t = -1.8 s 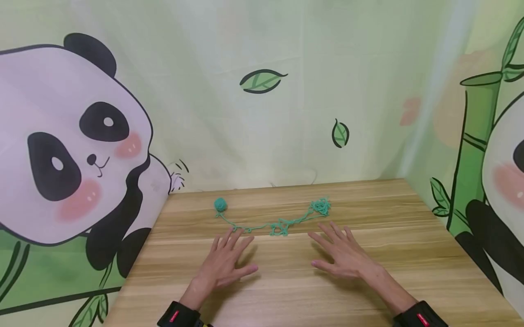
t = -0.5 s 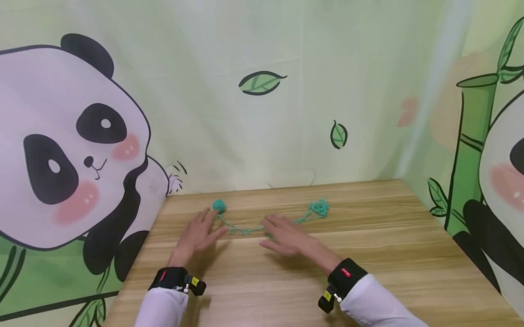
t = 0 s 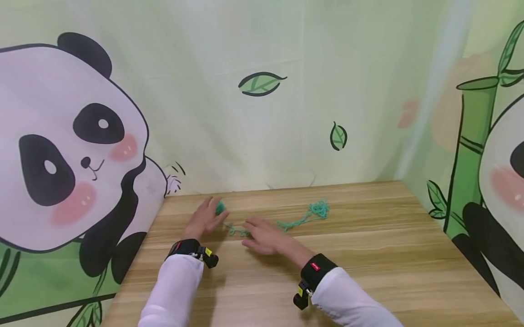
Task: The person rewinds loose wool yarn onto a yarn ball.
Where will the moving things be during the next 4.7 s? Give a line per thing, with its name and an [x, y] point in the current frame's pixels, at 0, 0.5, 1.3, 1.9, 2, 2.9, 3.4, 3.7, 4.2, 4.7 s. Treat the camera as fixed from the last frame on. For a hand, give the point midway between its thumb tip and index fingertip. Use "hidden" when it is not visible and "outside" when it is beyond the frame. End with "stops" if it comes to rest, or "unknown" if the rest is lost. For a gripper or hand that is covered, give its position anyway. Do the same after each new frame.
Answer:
teal yarn ball: [219, 209] [223, 208] [225, 215] [244, 222] [246, 223] [251, 232] [270, 232] [273, 230] [267, 226] [268, 226]
loose teal yarn strand: [288, 225] [288, 225] [287, 226] [293, 229] [294, 232] [323, 237] stops
left hand: [225, 201] [230, 203] [232, 209] [250, 215] [251, 216] [255, 225] [271, 225] [272, 223] [264, 217] [261, 218]
right hand: [242, 227] [241, 233] [253, 240] [287, 242] [294, 242] [335, 246] [280, 237] [269, 242] [277, 246] [279, 248]

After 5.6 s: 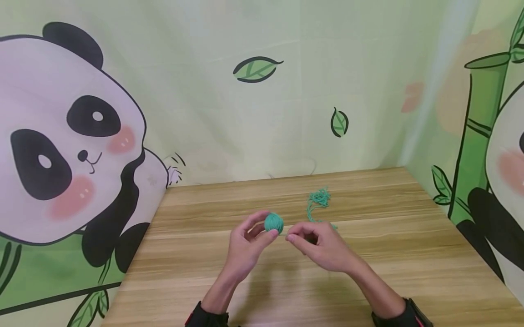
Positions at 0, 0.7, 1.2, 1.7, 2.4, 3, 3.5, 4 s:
teal yarn ball: [273, 223] [281, 231] [286, 240] [287, 240] [273, 216] [270, 208] [271, 210] [277, 221]
left hand: [270, 218] [278, 227] [281, 234] [279, 236] [267, 213] [263, 206] [265, 207] [273, 216]
right hand: [283, 234] [283, 231] [283, 227] [280, 219] [276, 229] [276, 241] [277, 246] [277, 218]

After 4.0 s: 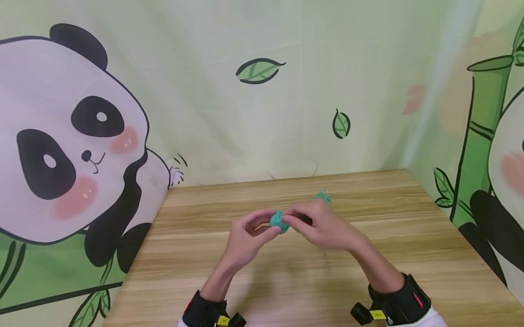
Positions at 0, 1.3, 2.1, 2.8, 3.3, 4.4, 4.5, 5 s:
teal yarn ball: [279, 222] [278, 217] [274, 214] [278, 224] [286, 234] [279, 221] [277, 219] [273, 215]
loose teal yarn strand: [323, 197] [322, 203] [321, 204] [325, 205] [320, 242] [323, 210] stops
left hand: [275, 217] [272, 213] [269, 211] [274, 220] [279, 227] [273, 217] [271, 215] [267, 212]
right hand: [279, 219] [279, 229] [278, 243] [277, 222] [281, 210] [279, 223] [279, 225] [277, 237]

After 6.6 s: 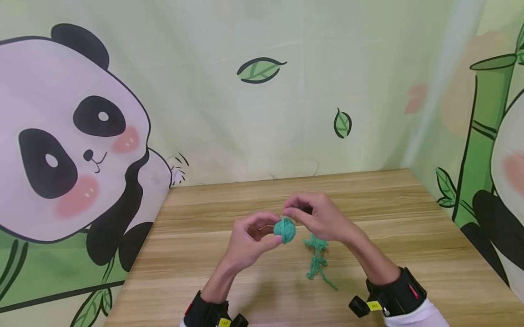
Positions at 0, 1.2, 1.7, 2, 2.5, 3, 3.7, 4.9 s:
teal yarn ball: [284, 230] [276, 216] [274, 214] [274, 215] [280, 223] [285, 232] [283, 228] [272, 213]
loose teal yarn strand: [316, 258] [317, 267] [313, 270] [315, 270] [312, 265] [310, 248] [311, 251] [309, 269]
left hand: [277, 224] [269, 212] [268, 211] [268, 212] [275, 219] [278, 226] [275, 222] [265, 211]
right hand: [280, 210] [276, 233] [277, 239] [281, 236] [282, 221] [281, 211] [279, 217] [277, 238]

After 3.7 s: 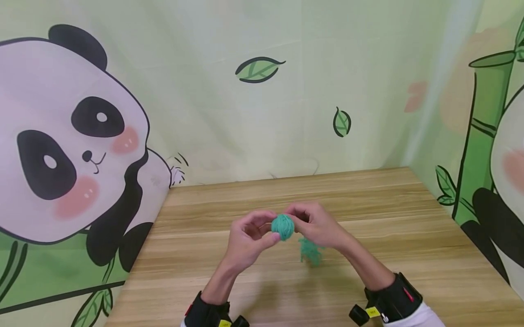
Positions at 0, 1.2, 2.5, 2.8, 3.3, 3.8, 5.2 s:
teal yarn ball: [282, 227] [271, 213] [284, 229] [285, 231] [284, 230] [277, 221] [276, 219]
loose teal yarn strand: [310, 251] [308, 268] [313, 250] [311, 249] [309, 251] [304, 257] [304, 255]
left hand: [275, 221] [264, 210] [276, 224] [277, 225] [276, 225] [270, 217] [271, 216]
right hand: [279, 217] [277, 238] [280, 214] [283, 211] [281, 215] [279, 227] [280, 227]

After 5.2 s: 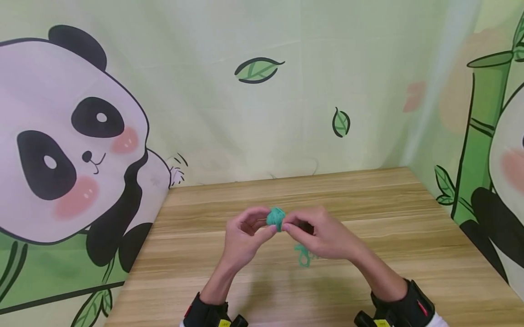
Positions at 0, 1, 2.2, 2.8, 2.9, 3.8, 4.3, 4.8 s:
teal yarn ball: [276, 219] [284, 232] [271, 213] [276, 218] [277, 220] [283, 231] [275, 219] [268, 212]
loose teal yarn strand: [304, 254] [308, 247] [312, 268] [317, 261] [318, 260] [308, 249] [310, 260] [311, 270]
left hand: [270, 216] [275, 226] [265, 211] [270, 215] [271, 217] [274, 224] [268, 215] [261, 209]
right hand: [280, 227] [279, 213] [275, 237] [280, 223] [280, 221] [278, 211] [276, 221] [272, 234]

